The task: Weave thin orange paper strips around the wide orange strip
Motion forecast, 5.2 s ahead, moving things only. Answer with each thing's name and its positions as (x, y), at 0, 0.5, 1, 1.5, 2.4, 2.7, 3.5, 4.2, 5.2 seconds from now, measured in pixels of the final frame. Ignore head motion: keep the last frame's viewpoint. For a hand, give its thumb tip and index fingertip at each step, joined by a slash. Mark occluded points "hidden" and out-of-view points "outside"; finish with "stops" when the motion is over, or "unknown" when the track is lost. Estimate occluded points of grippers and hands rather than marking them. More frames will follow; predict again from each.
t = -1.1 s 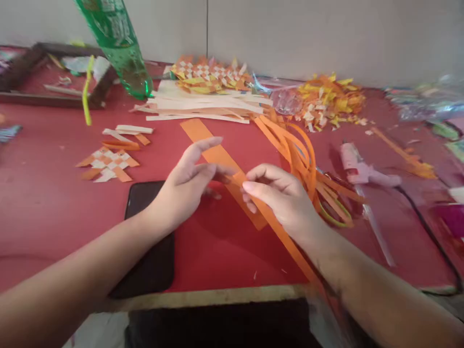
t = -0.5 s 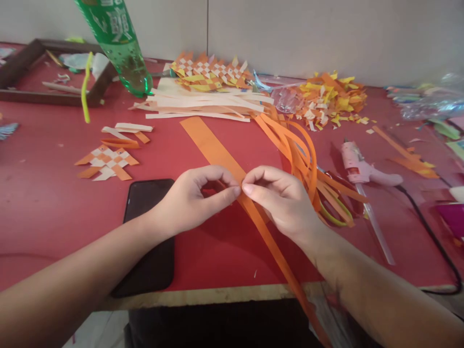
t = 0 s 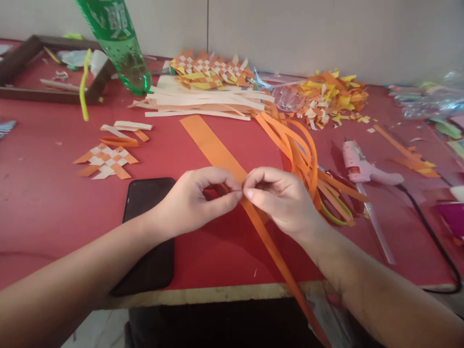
thin orange paper strip: (279, 260) (267, 236) (256, 214) (231, 180) (227, 178) (226, 178) (203, 157) (258, 206) (268, 210)
left hand: (242, 196)/(239, 200) (227, 163)/(221, 168) (247, 181)/(233, 187) (222, 150)/(216, 163) (227, 155)/(222, 161) (237, 166)/(229, 171) (162, 112)/(163, 126) (233, 171)/(228, 161) (213, 151)/(212, 138)
right hand: (243, 190)/(247, 194) (243, 188)/(249, 192) (243, 189)/(248, 193) (242, 189)/(248, 194) (266, 166)/(265, 168) (236, 190)/(241, 196) (241, 201)/(247, 201) (249, 179)/(253, 199) (255, 189)/(264, 215)

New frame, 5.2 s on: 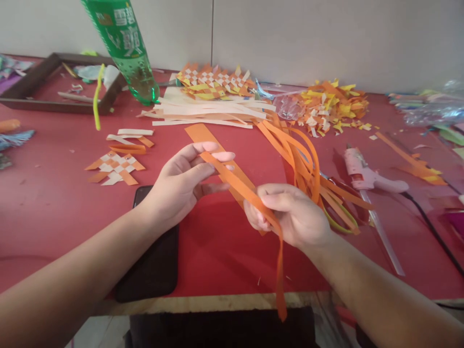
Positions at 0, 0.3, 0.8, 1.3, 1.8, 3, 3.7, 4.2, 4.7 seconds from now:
thin orange paper strip: (271, 217) (288, 235) (281, 262) (273, 273) (265, 280) (266, 275) (242, 280) (248, 281) (255, 271)
left hand: (218, 159)/(217, 148) (236, 188)/(239, 190) (227, 177)/(232, 176) (247, 197)/(242, 204) (246, 193)/(242, 201) (245, 185)/(241, 199) (244, 190)/(237, 200) (242, 186)/(234, 197) (245, 190)/(236, 195)
right hand: (258, 197)/(268, 222) (253, 179)/(237, 216) (242, 190)/(248, 198) (244, 189)/(245, 196) (244, 193)/(248, 199) (247, 189)/(251, 197) (244, 194)/(254, 199) (247, 190)/(252, 196) (247, 189)/(256, 198)

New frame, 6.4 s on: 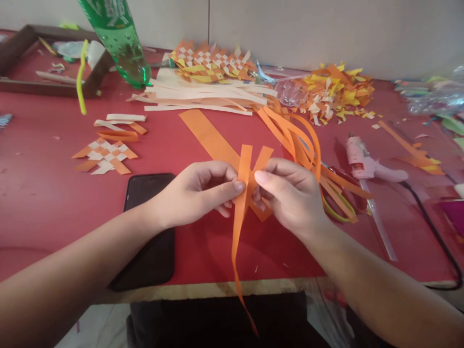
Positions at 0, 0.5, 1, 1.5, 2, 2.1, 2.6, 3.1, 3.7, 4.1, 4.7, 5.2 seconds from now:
thin orange paper strip: (236, 237) (236, 237) (250, 240) (243, 240) (244, 244) (252, 248) (246, 240) (243, 220) (241, 197) (241, 197) (243, 202) (250, 200)
left hand: (246, 185)/(238, 195) (243, 177)/(236, 185) (249, 189)/(240, 196) (248, 184)/(238, 191) (246, 181)/(229, 184) (246, 179)/(231, 184) (255, 192)/(239, 198) (250, 182)/(234, 191) (242, 177)/(230, 192) (243, 173)/(226, 189) (243, 180)/(230, 197) (250, 186)/(241, 201)
right hand: (255, 173)/(260, 187) (246, 180)/(256, 194) (256, 172)/(262, 184) (250, 185)/(259, 196) (250, 181)/(261, 192) (252, 178)/(261, 189) (253, 180)/(248, 186) (243, 186)/(250, 192) (244, 177)/(248, 189) (246, 174)/(251, 187) (244, 182)/(254, 197) (248, 178)/(251, 193)

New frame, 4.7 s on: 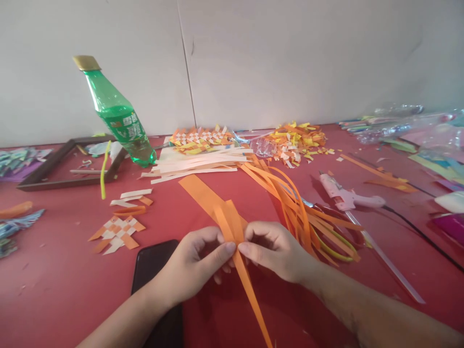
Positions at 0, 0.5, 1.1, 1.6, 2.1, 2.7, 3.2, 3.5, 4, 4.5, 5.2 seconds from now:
thin orange paper strip: (240, 265) (245, 262) (239, 258) (240, 261) (237, 251) (239, 252) (233, 249) (235, 248) (233, 243) stops
left hand: (236, 243)/(229, 259) (242, 250)/(240, 262) (236, 242)/(238, 255) (240, 251)/(239, 261) (236, 243)/(236, 251) (242, 252)/(241, 265) (245, 258)/(246, 273) (241, 254)/(245, 264) (243, 254)/(245, 268) (242, 253)/(248, 265) (242, 254)/(247, 261)
right hand: (236, 247)/(250, 256) (239, 243)/(247, 253) (238, 242)/(250, 254) (237, 258)/(244, 264) (237, 242)/(250, 256) (240, 251)/(245, 260) (238, 240)/(251, 256) (237, 259)/(250, 266) (237, 246)/(248, 258) (239, 241)/(251, 252) (239, 251)/(253, 260)

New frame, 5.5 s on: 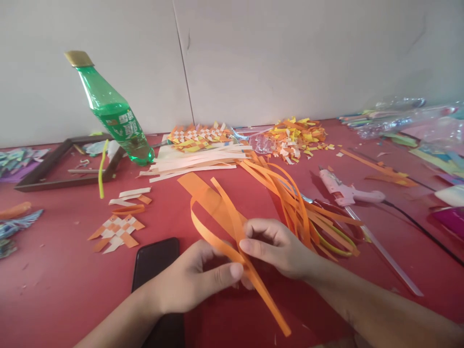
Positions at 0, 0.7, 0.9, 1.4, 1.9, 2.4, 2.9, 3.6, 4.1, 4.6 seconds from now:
thin orange paper strip: (229, 243) (228, 242) (231, 236) (225, 233) (227, 227) (231, 216) (215, 216) (219, 218) (275, 229) (304, 175)
left hand: (245, 263)/(251, 283) (243, 262)/(247, 290) (244, 261)/(248, 280) (239, 253)/(245, 273) (243, 257)/(246, 275) (246, 262)/(244, 294) (238, 247)/(239, 280) (249, 263)/(240, 296) (254, 296)/(241, 316) (257, 288)/(245, 301)
right hand: (238, 244)/(250, 254) (236, 247)/(251, 255) (238, 251)/(251, 264) (239, 253)/(247, 263) (238, 257)/(251, 269) (238, 248)/(249, 261) (240, 247)/(253, 256) (245, 296)/(227, 235) (269, 203)/(271, 218) (287, 190)/(298, 184)

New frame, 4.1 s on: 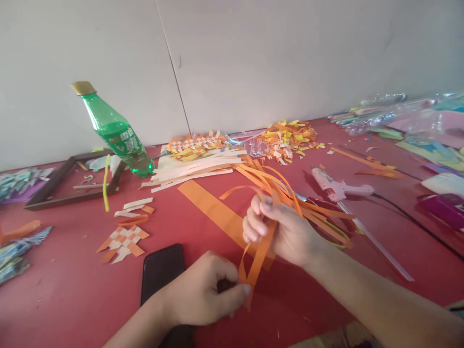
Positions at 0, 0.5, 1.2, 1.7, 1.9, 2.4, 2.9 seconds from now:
thin orange paper strip: (270, 227) (295, 175) (264, 186) stops
black smartphone: (160, 279) (160, 279) (166, 310) (150, 300) (154, 289) (156, 292) (155, 274)
left hand: (255, 291)/(245, 312) (257, 282)/(248, 297) (176, 302)/(138, 287) (158, 283)/(153, 261) (133, 275)/(156, 253) (139, 267)/(166, 257) (127, 245)/(144, 238)
right hand: (261, 204)/(264, 218) (281, 191)/(291, 183) (281, 220)/(278, 215) (283, 226)/(280, 228) (281, 227)/(276, 229) (256, 230)/(249, 227) (231, 241)/(224, 220)

